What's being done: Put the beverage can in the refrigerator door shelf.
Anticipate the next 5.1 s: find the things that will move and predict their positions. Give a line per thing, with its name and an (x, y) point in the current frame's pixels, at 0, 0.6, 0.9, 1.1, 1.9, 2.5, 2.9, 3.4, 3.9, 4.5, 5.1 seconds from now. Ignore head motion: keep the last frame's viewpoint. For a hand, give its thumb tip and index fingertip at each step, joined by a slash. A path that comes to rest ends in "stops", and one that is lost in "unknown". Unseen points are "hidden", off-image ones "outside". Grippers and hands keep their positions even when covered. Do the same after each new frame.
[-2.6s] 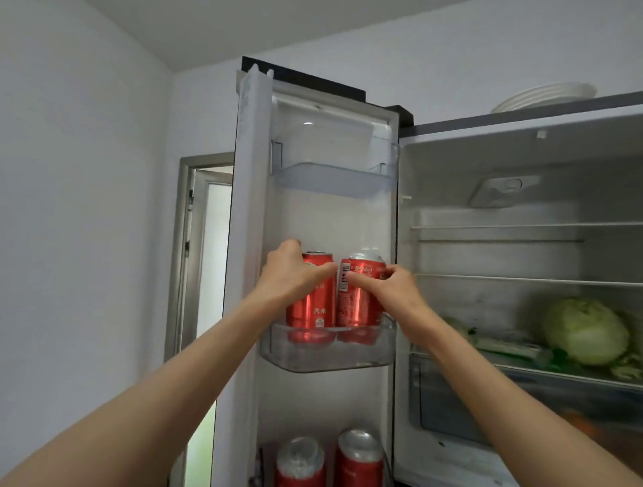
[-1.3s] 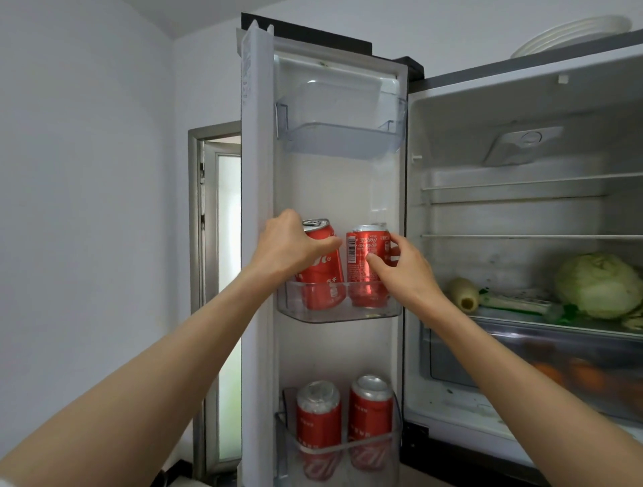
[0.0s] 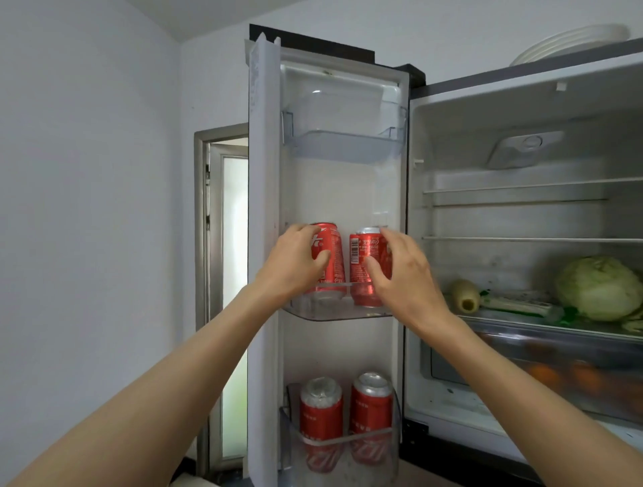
red cola can: (325, 261) (309, 262) stops
left hand: (330, 247)/(323, 226) outside unknown
right hand: (364, 254)/(377, 224) outside/(4, 343) unknown

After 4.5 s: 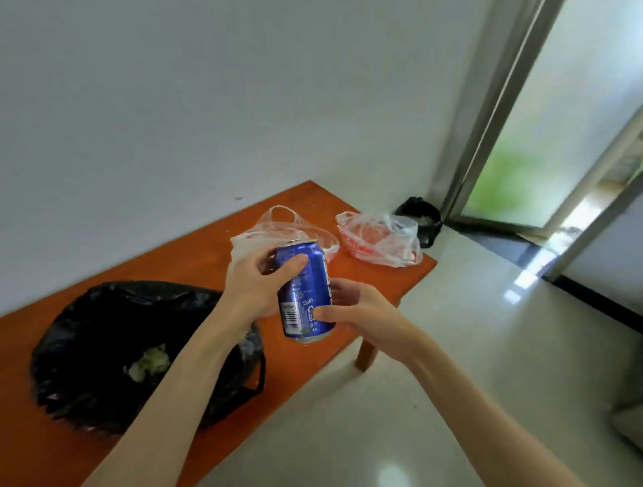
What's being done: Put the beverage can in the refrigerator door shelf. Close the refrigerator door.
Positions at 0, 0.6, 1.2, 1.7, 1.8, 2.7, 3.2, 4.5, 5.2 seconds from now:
blue Pepsi can: (303, 291) outside hidden hidden hidden hidden hidden hidden hidden
left hand: (307, 258)/(302, 247) outside unknown
right hand: (310, 312)/(305, 286) outside unknown

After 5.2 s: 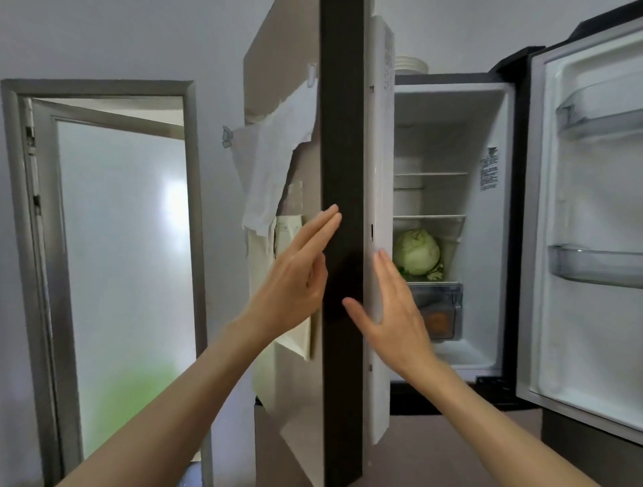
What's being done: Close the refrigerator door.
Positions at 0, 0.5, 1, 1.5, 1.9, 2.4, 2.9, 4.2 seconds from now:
refrigerator door with blue label: (585, 231) (585, 231) (585, 231) (585, 231) (585, 231) (585, 231) (630, 230) (467, 220)
left hand: (324, 254)/(336, 212) (343, 305)/(336, 263) (357, 299)/(352, 252) (355, 303)/(353, 256) (421, 291)/(425, 258) (613, 291)/(621, 236) (560, 290)/(569, 239) (342, 277)/(339, 244)
right hand: (338, 297)/(373, 245) (380, 297)/(396, 265) (392, 304)/(399, 281) (392, 299)/(410, 280) (490, 287)/(496, 263) outside (622, 281)/(613, 250) (425, 259)/(442, 222)

